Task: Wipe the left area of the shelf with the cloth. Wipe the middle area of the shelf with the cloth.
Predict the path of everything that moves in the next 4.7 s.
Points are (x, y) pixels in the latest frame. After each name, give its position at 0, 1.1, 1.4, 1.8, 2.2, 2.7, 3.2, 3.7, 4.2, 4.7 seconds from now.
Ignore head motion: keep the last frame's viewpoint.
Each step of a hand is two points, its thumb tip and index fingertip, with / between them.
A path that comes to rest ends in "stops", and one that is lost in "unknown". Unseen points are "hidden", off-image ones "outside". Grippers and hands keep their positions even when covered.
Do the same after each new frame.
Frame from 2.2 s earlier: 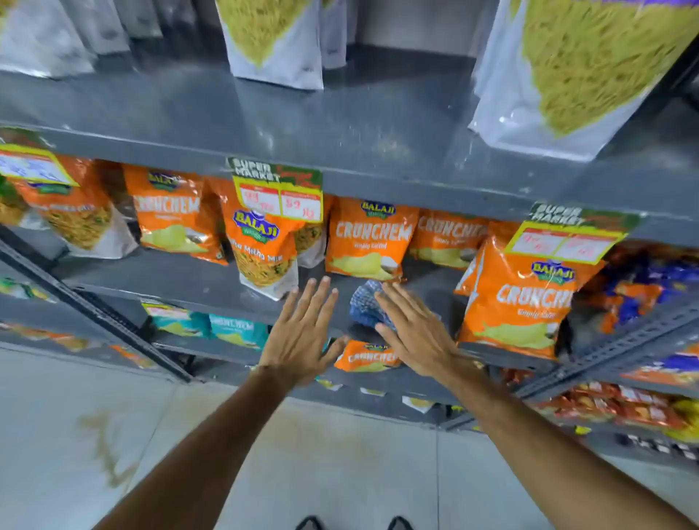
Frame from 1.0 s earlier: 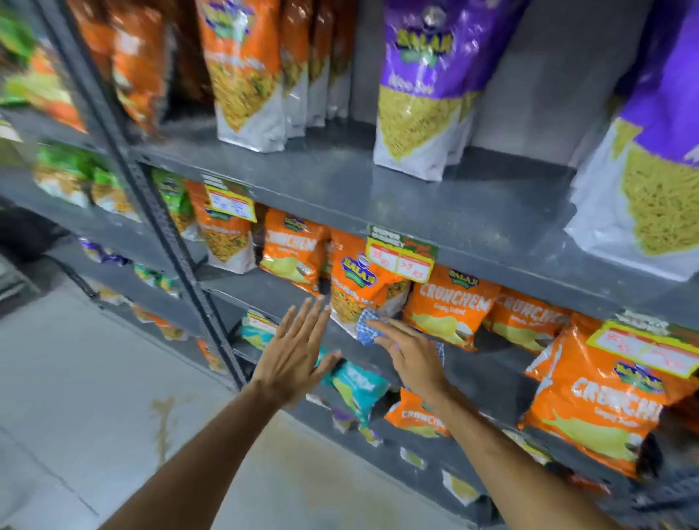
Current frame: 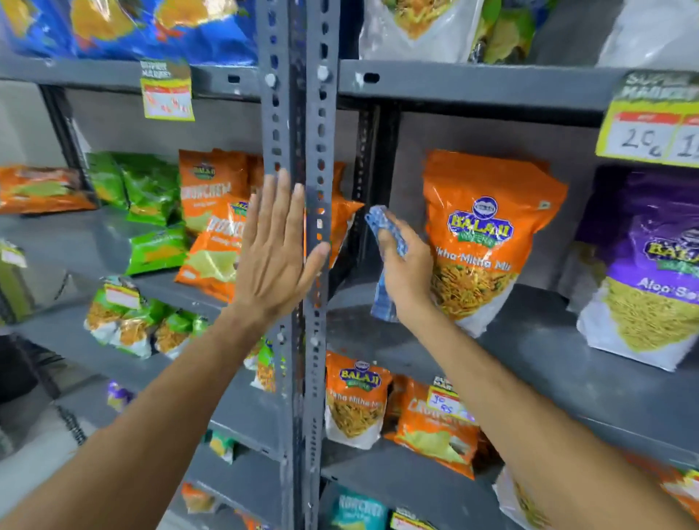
blue checkered cloth: (383, 254) (348, 295) (371, 341) (348, 298) (368, 333) (382, 286) (378, 342) (391, 337) (461, 367) (556, 327)
left hand: (319, 236)/(290, 185) (333, 233)/(310, 186) (334, 232)/(311, 186) (335, 233)/(314, 187) (336, 235)/(315, 188) (336, 237)/(316, 190) (335, 237)/(316, 189) (334, 234)/(313, 186) (426, 347)/(391, 301) (434, 368)/(392, 303)
right hand: (384, 232)/(385, 217) (353, 293)/(338, 283) (349, 312)/(338, 303) (350, 289)/(338, 282) (356, 290)/(343, 275) (370, 259)/(373, 260) (340, 315)/(325, 309) (403, 335)/(383, 317) (465, 363)/(444, 336) (554, 288)/(545, 274)

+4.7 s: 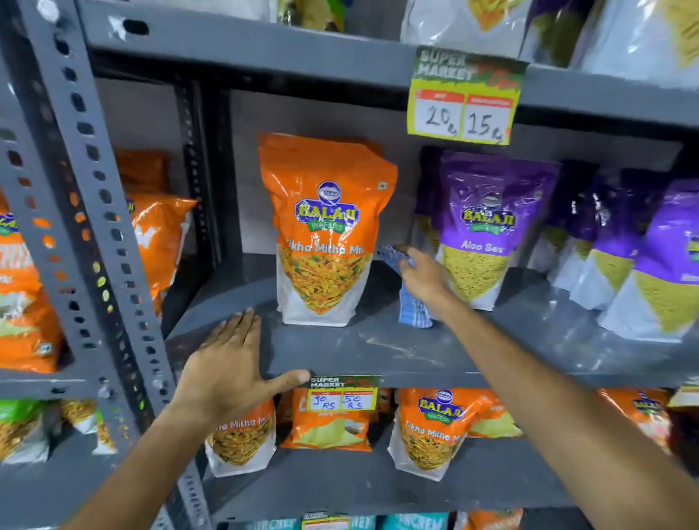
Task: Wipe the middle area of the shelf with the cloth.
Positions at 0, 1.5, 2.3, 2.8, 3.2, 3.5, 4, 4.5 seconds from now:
blue checkered cloth: (411, 295) (386, 346) (372, 371) (492, 360) (558, 312) (525, 297) (538, 323) (593, 347)
left hand: (305, 372)/(253, 310) (307, 376)/(253, 315) (313, 390)/(279, 316) (481, 388)/(432, 311) (500, 384)/(438, 312) (491, 381)/(438, 312) (499, 384)/(440, 315) (501, 383)/(440, 315)
right hand: (404, 261)/(396, 249) (383, 333)/(366, 317) (366, 354)/(349, 336) (485, 344)/(474, 324) (559, 282)/(549, 269) (519, 280)/(513, 281) (538, 315)/(517, 303) (588, 336)/(569, 320)

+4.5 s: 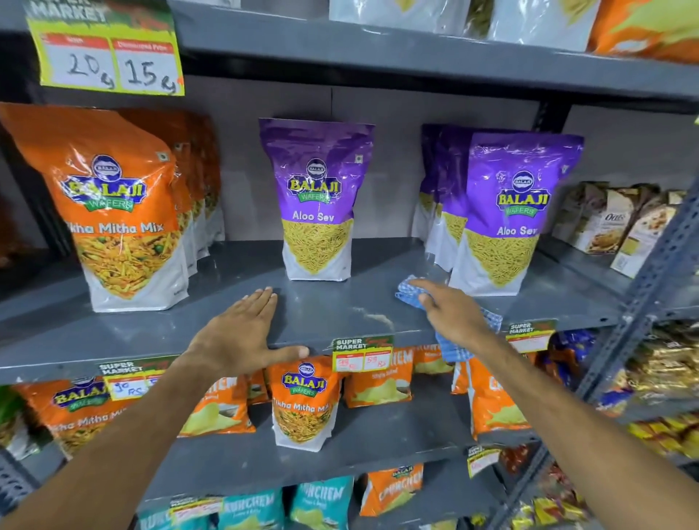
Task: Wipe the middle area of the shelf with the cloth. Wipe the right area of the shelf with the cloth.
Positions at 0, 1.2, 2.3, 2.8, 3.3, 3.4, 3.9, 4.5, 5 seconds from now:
blue checkered cloth: (429, 306) (388, 261) (380, 337) (379, 292) (325, 332) (329, 340) (436, 336) (578, 285) (518, 262)
left hand: (306, 349)/(276, 289) (302, 349)/(274, 284) (306, 348)/(275, 288) (304, 349)/(275, 289) (303, 353)/(276, 289) (303, 355)/(277, 292) (440, 355)/(394, 288) (493, 329)/(433, 278) (489, 330)/(435, 274)
right hand: (423, 296)/(411, 283) (358, 236)/(352, 233) (356, 311)/(335, 298) (373, 284)/(365, 268) (306, 327)/(292, 301) (308, 332)/(288, 314) (435, 326)/(415, 310) (588, 257)/(574, 240) (491, 235)/(482, 235)

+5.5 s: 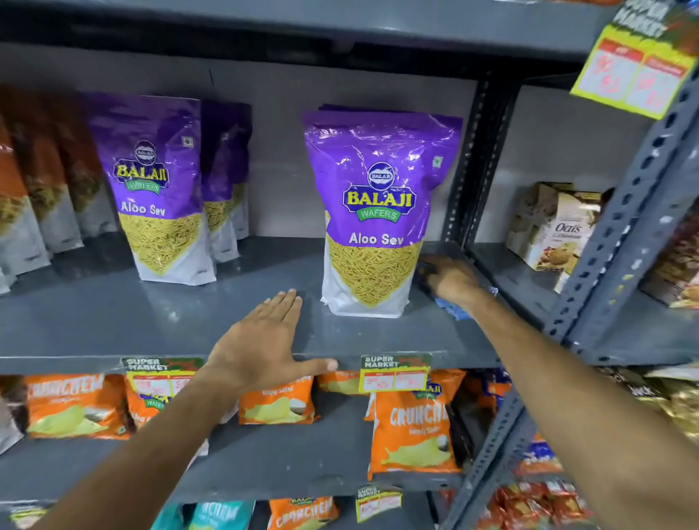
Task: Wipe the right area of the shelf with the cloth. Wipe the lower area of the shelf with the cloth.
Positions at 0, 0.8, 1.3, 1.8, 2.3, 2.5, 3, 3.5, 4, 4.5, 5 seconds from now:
blue checkered cloth: (453, 303) (452, 361) (424, 342) (461, 336) (459, 306) (461, 311) (463, 323) (456, 358) (322, 345) (271, 389) (302, 461)
left hand: (333, 360)/(299, 289) (333, 363)/(297, 293) (331, 365)/(297, 292) (332, 364)/(298, 293) (332, 362)/(298, 292) (332, 363)/(299, 292) (332, 362)/(298, 291) (334, 363)/(298, 292) (254, 380)/(231, 298) (225, 433)/(200, 354) (260, 509)/(242, 460)
right hand: (418, 267)/(407, 258) (443, 328)/(437, 304) (419, 323)/(409, 295) (427, 308)/(431, 294) (414, 288)/(412, 273) (417, 294)/(411, 280) (445, 305)/(433, 289) (438, 334)/(432, 312) (312, 325)/(302, 296) (251, 398)/(220, 370) (287, 457)/(276, 436)

